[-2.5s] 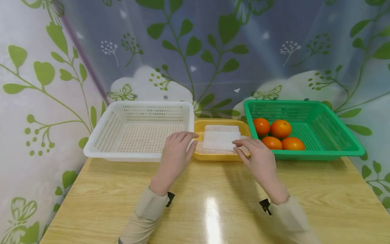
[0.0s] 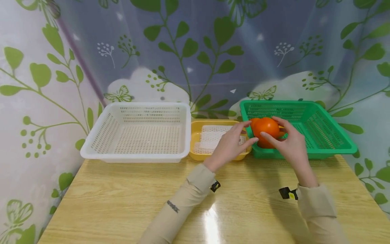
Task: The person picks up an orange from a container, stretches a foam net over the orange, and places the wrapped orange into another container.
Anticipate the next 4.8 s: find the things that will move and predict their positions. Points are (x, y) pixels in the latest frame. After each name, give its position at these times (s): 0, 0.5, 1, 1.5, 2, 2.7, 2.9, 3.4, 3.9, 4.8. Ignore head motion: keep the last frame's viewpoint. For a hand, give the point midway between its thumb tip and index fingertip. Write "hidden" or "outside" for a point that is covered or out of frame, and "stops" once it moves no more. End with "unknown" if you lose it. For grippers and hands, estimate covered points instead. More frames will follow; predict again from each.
orange: (267, 130) (255, 133) (247, 138) (238, 146) (228, 158) (217, 173) (215, 175) (214, 177) (213, 180) (213, 180)
left hand: (252, 129) (253, 129) (246, 134) (236, 141) (228, 156) (217, 170) (216, 173) (215, 174) stops
right hand: (264, 125) (261, 128) (253, 132) (239, 141) (229, 154) (217, 168) (215, 170) (214, 172) (220, 159) (224, 136)

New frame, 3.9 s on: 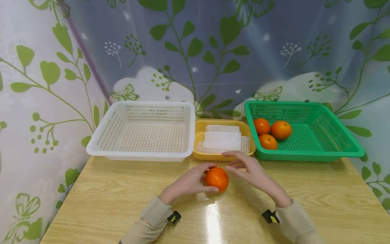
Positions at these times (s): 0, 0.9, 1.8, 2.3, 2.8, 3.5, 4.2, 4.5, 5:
white foam net: (222, 140) (220, 139) (223, 130) (224, 147) (229, 154) (223, 156) (223, 159) (221, 156) (218, 165)
left hand: (217, 174) (217, 175) (217, 167) (216, 146) (219, 142) (216, 142) (219, 150) (216, 146) (211, 152)
right hand: (223, 159) (228, 136) (235, 129) (228, 138) (223, 143) (221, 145) (221, 151) (226, 149) (226, 158)

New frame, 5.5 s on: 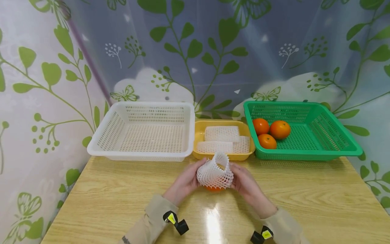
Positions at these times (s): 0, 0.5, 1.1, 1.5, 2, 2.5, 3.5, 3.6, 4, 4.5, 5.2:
orange: (215, 180) (215, 180) (215, 177) (217, 174) (216, 171) (217, 169) (217, 166) (219, 164) (222, 160) (221, 159) (176, 123)
white foam net: (215, 172) (216, 178) (215, 176) (216, 175) (216, 172) (217, 169) (217, 167) (218, 165) (222, 162) (221, 161) (176, 122)
left hand: (209, 159) (207, 165) (206, 161) (210, 158) (210, 154) (209, 154) (210, 151) (211, 150) (216, 147) (219, 150) (180, 118)
right hand: (224, 164) (225, 167) (223, 163) (223, 161) (222, 158) (225, 160) (219, 160) (220, 160) (225, 155) (224, 153) (243, 135)

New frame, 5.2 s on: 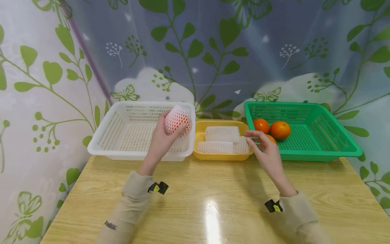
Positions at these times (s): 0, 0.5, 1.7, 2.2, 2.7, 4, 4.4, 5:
orange: (177, 123) (175, 129) (175, 142) stops
orange: (270, 141) (266, 142) (271, 135) (266, 129) (239, 135) (222, 164) (219, 174) (216, 180)
white foam net: (177, 121) (175, 128) (175, 140) stops
left hand: (181, 118) (176, 126) (177, 124) (194, 118) (229, 130) (224, 160) (219, 171) (219, 177)
right hand: (244, 135) (261, 130) (265, 129) (262, 125) (241, 133) (224, 160) (219, 170) (217, 176)

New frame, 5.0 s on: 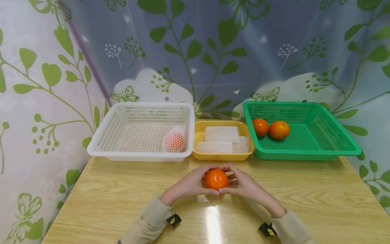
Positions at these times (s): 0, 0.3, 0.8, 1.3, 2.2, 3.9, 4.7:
white foam net: (215, 147) (215, 147) (215, 147) (214, 147) (221, 124) (230, 154) (222, 154)
left hand: (219, 177) (218, 176) (217, 176) (217, 177) (213, 158) (220, 145) (216, 149)
right hand: (217, 176) (219, 171) (224, 141) (222, 145) (228, 133) (228, 147) (228, 149)

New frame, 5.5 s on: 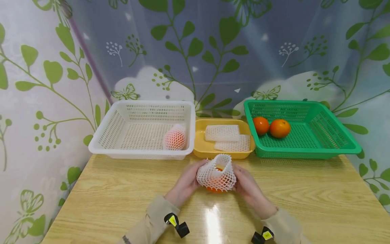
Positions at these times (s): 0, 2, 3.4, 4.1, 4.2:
orange: (216, 180) (216, 169) (224, 158) (220, 158) (220, 159)
white foam net: (217, 174) (216, 169) (224, 159) (220, 160) (220, 161)
left hand: (208, 160) (210, 154) (212, 147) (220, 151) (219, 150)

